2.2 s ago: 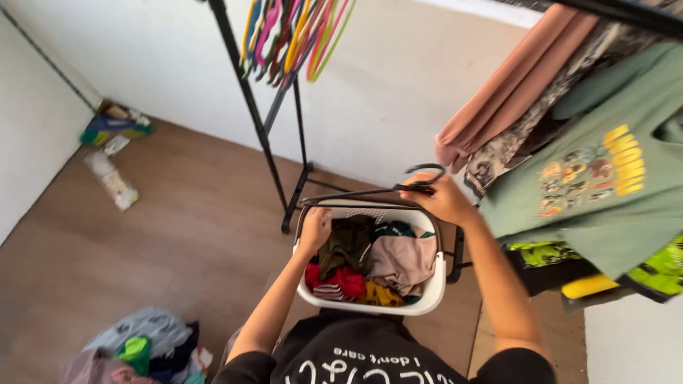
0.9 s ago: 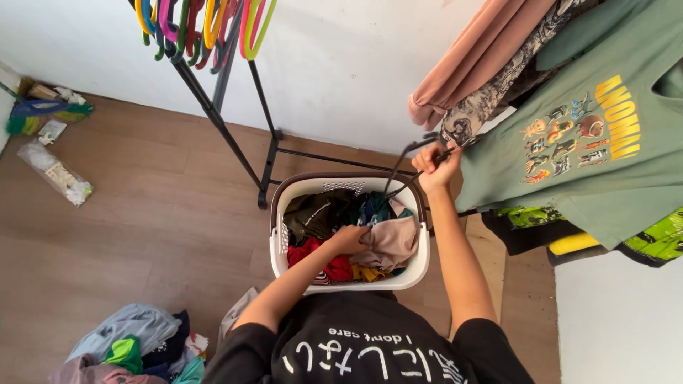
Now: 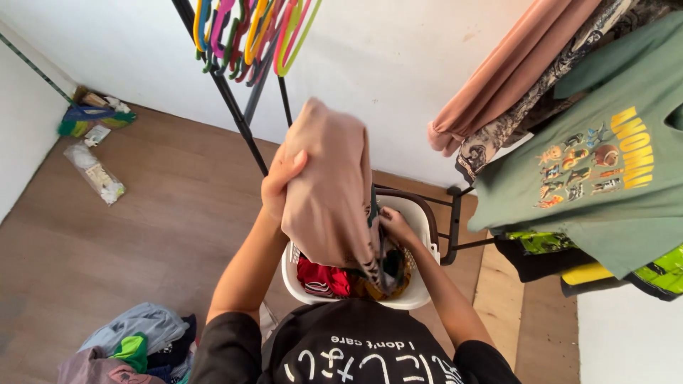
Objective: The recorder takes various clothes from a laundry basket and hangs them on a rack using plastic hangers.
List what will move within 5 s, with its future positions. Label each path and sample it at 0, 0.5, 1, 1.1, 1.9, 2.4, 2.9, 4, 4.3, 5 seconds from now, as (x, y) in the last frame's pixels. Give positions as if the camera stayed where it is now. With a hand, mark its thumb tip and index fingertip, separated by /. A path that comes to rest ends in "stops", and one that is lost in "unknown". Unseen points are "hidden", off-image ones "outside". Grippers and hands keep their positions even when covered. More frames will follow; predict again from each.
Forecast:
green and beige collared shirt with pale inside: (331, 187) (372, 153) (388, 208) (387, 205) (369, 207) (350, 205) (358, 202) (359, 204) (358, 202) (375, 204)
left hand: (299, 154)/(322, 119) (452, 157)/(408, 25) (366, 240)/(385, 168) (352, 259)/(360, 174) (330, 188)/(326, 179) (326, 174)/(342, 177) (311, 182)/(328, 177) (339, 207)/(352, 213) (325, 204)/(339, 214) (307, 204)/(301, 194)
right hand: (377, 214)/(377, 219) (384, 201)/(379, 192) (422, 162)/(395, 150) (436, 155)/(406, 141) (441, 159)/(414, 169) (361, 235)/(359, 176) (376, 184)/(369, 184) (362, 208)/(364, 206) (400, 189)/(398, 193) (466, 170)/(464, 174)

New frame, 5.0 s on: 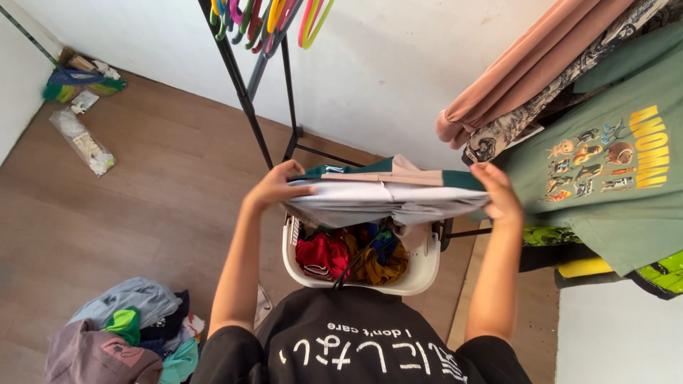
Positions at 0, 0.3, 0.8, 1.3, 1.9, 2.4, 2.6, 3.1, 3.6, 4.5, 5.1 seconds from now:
black plastic hanger: (354, 259) (354, 259) (374, 241) (454, 267) (500, 196) (394, 186) (383, 182) (373, 194) (483, 137) (448, 185) (426, 196)
green and beige collared shirt with pale inside: (386, 194) (364, 191) (367, 196) (360, 183) (365, 213) (341, 223) (338, 215) (330, 219) (351, 217) (351, 213) (347, 209)
left hand: (312, 191)/(306, 180) (352, 199)/(353, 189) (359, 190)/(369, 181) (316, 167)/(318, 162) (317, 242)/(319, 216) (329, 179)/(328, 174) (295, 167)/(301, 159) (335, 244)/(345, 234) (300, 250)/(295, 252) (295, 191)/(298, 189) (322, 214)/(309, 212)
right hand: (473, 165)/(471, 169) (404, 204)/(412, 208) (375, 225)/(371, 226) (426, 242)/(427, 221) (465, 166)/(492, 164) (410, 178)/(416, 170) (382, 187)/(383, 182) (349, 214)/(355, 191) (468, 140)/(488, 137) (442, 166)/(448, 160) (410, 192)/(419, 177)

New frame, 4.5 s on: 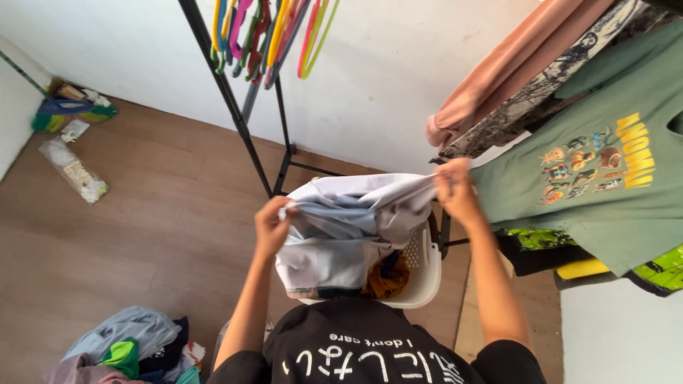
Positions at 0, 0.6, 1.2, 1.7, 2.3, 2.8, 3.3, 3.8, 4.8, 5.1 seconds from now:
black plastic hanger: (448, 197) (430, 203) (449, 190) (419, 176) (449, 197) (417, 214) (425, 201) (405, 205) (429, 200) (446, 201)
green and beige collared shirt with pale inside: (350, 226) (345, 222) (348, 219) (334, 218) (347, 217) (345, 229) stops
left hand: (294, 207)/(296, 205) (321, 228)/(308, 226) (319, 244)/(315, 237) (377, 224)/(381, 217) (360, 184)/(356, 186) (359, 228)/(360, 227) (351, 198)/(352, 191) (343, 167)/(337, 167) (376, 221)/(367, 207) (339, 231)/(342, 213)
right hand: (436, 175)/(442, 169) (407, 201)/(415, 187) (427, 194)/(441, 186) (402, 186)/(417, 174) (426, 195)/(445, 188) (409, 203)/(415, 196) (398, 197)/(405, 181) (364, 217)/(388, 197) (420, 203)/(437, 188) (430, 202)/(438, 192)

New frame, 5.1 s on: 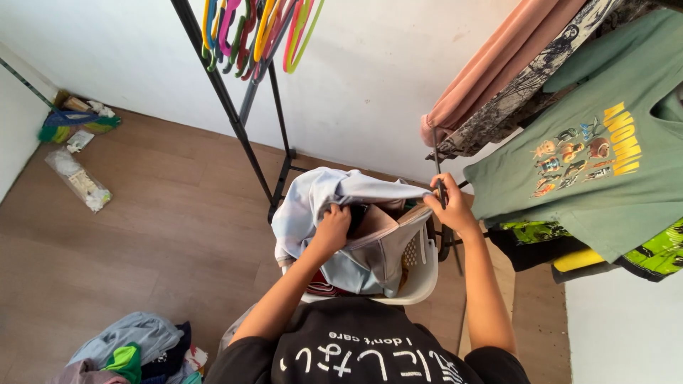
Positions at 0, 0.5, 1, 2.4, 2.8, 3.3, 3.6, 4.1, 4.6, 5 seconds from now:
black plastic hanger: (443, 194) (433, 222) (385, 217) (388, 206) (368, 188) (373, 205) (372, 191) (389, 168) (380, 168) (394, 164)
green and beige collared shirt with pale inside: (347, 226) (346, 220) (342, 219) (335, 219) (343, 205) (348, 205) (350, 207) (365, 211) (355, 210) (375, 212)
left hand: (340, 229)/(343, 210) (328, 219)/(318, 157) (325, 212)/(315, 154) (334, 187)/(357, 131) (319, 175)/(349, 156) (350, 246)/(352, 193) (325, 240)/(339, 196) (318, 206)/(338, 194) (295, 172)/(310, 166) (315, 180)/(330, 176)
right hand: (427, 196)/(435, 186) (470, 200)/(459, 203) (409, 214)/(422, 202) (383, 132)/(376, 136) (379, 119)/(378, 123) (387, 142)/(391, 138) (409, 130)/(409, 131) (440, 130)/(445, 127) (426, 142)/(431, 139) (447, 134)/(453, 136)

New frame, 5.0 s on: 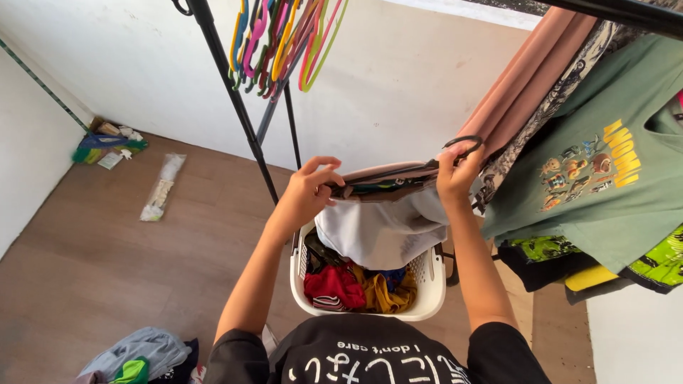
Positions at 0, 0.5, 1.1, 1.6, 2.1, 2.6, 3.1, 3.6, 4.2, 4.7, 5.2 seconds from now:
black plastic hanger: (400, 174) (404, 171) (397, 167) (388, 182) (385, 191) (388, 202) (428, 167) (483, 155) (495, 163) (477, 163) (460, 178)
green and beige collared shirt with pale inside: (382, 219) (387, 217) (386, 221) (384, 225) (385, 223) (378, 221) (371, 192) (396, 192) (392, 193) (405, 201) (391, 210)
left hand: (326, 187)/(340, 183) (324, 165)/(323, 165) (376, 186)/(375, 187) (377, 215)/(369, 199) (339, 191)/(341, 184) (321, 197)/(332, 176) (379, 191)/(400, 171) (328, 183)/(322, 174) (297, 170)/(297, 169) (343, 203)/(341, 210) (344, 205)/(344, 196)
right hand: (450, 147)/(456, 149) (456, 145)/(464, 147) (448, 146)/(477, 131) (424, 175)/(429, 161) (413, 199)/(412, 192) (409, 213)/(409, 209) (420, 162)/(418, 155) (467, 152)/(470, 145) (493, 147)/(499, 149) (478, 155)/(483, 149) (462, 171)/(463, 165)

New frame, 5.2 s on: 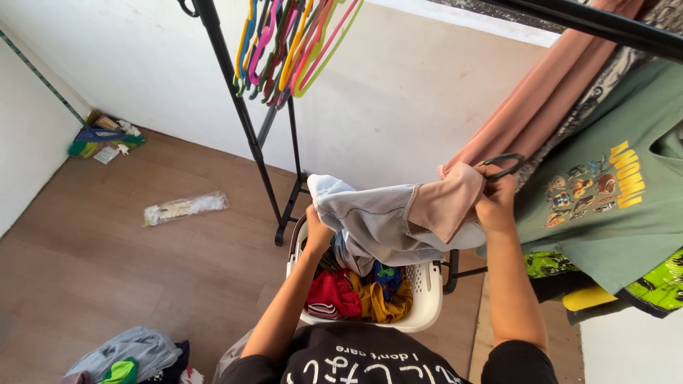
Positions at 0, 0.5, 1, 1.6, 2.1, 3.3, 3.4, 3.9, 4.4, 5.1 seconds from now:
black plastic hanger: (464, 190) (464, 190) (466, 181) (346, 172) (313, 170) (235, 187) (233, 187) (276, 183) (354, 192) (354, 191)
green and beige collared shirt with pale inside: (393, 219) (395, 224) (372, 205) (362, 212) (353, 205) (328, 210) (334, 210) (339, 214) (343, 230) (348, 230)
left hand: (345, 210)/(346, 202) (353, 249)/(355, 236) (226, 191)/(211, 191) (301, 181)/(302, 175) (287, 182)/(284, 182) (218, 200)/(220, 206) (215, 200)/(217, 205) (250, 200)/(249, 202) (300, 213)/(303, 200) (313, 195)/(313, 186)
right hand: (466, 183)/(468, 178) (463, 185)/(470, 184) (472, 169)/(473, 174) (441, 153)/(438, 146) (415, 178)/(399, 177) (432, 202)/(427, 191) (456, 192)/(450, 180) (471, 160)/(479, 146) (407, 170)/(411, 177) (379, 183)/(377, 157)

